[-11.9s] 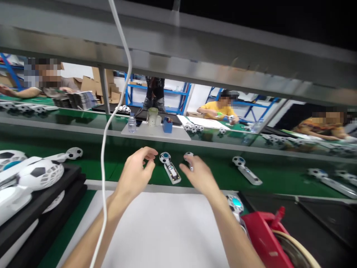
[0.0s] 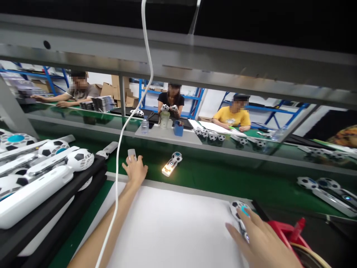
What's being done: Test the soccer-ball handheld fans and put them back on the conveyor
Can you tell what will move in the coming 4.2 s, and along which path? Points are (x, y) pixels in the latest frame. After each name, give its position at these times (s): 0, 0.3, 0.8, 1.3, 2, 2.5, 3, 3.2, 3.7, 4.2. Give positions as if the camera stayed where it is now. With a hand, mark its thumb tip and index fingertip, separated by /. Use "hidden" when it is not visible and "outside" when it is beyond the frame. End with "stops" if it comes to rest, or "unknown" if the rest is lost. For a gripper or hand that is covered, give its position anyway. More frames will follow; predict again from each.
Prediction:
soccer-ball handheld fan: (132, 157) (140, 153) (174, 156) (194, 153) (199, 151) (203, 148) (208, 146) (206, 146) (202, 146) (199, 147)
soccer-ball handheld fan: (107, 151) (107, 151) (107, 151) (121, 154) (149, 157) (168, 141) (218, 111) (213, 111) (196, 121) (195, 122)
left hand: (145, 166)/(143, 160) (145, 157)/(143, 152) (138, 145)/(139, 148) (123, 160)/(117, 155) (141, 162)/(138, 160) (155, 148)/(155, 151) (169, 145)/(179, 147) (175, 150)/(173, 146) (184, 159)/(176, 145) (180, 155)/(174, 143)

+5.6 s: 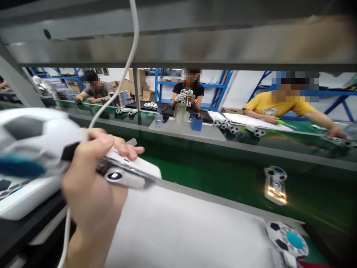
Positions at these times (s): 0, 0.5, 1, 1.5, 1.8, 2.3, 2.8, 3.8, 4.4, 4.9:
soccer-ball handheld fan: hidden (236, 176) (203, 168) (195, 164) (200, 165) (226, 176) stops
soccer-ball handheld fan: (78, 155) hidden (162, 158) (161, 161) (167, 164) stops
soccer-ball handheld fan: (129, 144) (129, 144) (129, 144) (129, 144) (142, 152) hidden hidden (174, 168) (174, 163) (177, 160)
left hand: (116, 138)/(103, 143) (166, 150)/(165, 154) (172, 159)/(166, 154) (159, 163)/(158, 157) (147, 162)/(144, 155) (161, 149)/(161, 155) (152, 134)/(156, 157) (181, 151)/(171, 137) (182, 151)/(177, 139) (184, 155)/(184, 143)

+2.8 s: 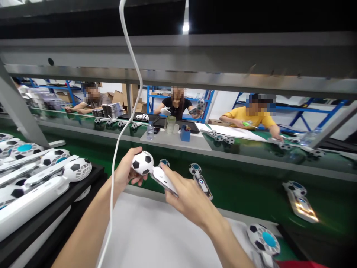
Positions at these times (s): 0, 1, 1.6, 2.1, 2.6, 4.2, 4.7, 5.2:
soccer-ball handheld fan: hidden (145, 176) (140, 172) (147, 167) (146, 168) (209, 189) (192, 180) (186, 177)
left hand: (143, 147)/(147, 168) (167, 162)/(160, 150) (168, 162)/(165, 152) (170, 166)/(171, 155) (168, 162)/(170, 153) (154, 151)/(161, 153) (153, 153)/(157, 154) (154, 154)/(157, 155)
right hand: (172, 191)/(160, 164) (162, 202)/(167, 157) (166, 190)/(168, 157) (167, 187)/(171, 157) (164, 190)/(169, 156) (188, 177)/(193, 167) unknown

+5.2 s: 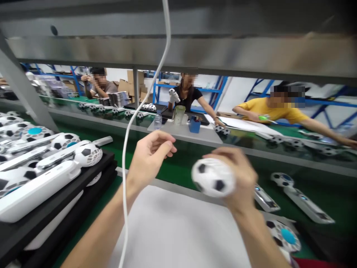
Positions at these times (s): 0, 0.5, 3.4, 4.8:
soccer-ball handheld fan: (205, 169) (195, 166) (268, 194) (268, 194)
soccer-ball handheld fan: (101, 141) (101, 141) (230, 224) (196, 167)
left hand: (172, 141)/(175, 143) (173, 143)/(175, 145) (233, 214)/(233, 200) (207, 173)/(185, 115)

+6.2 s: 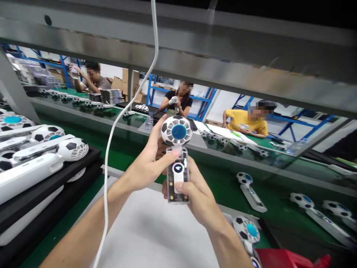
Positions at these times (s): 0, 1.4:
left hand: (181, 149)/(167, 116) (169, 142)/(171, 142)

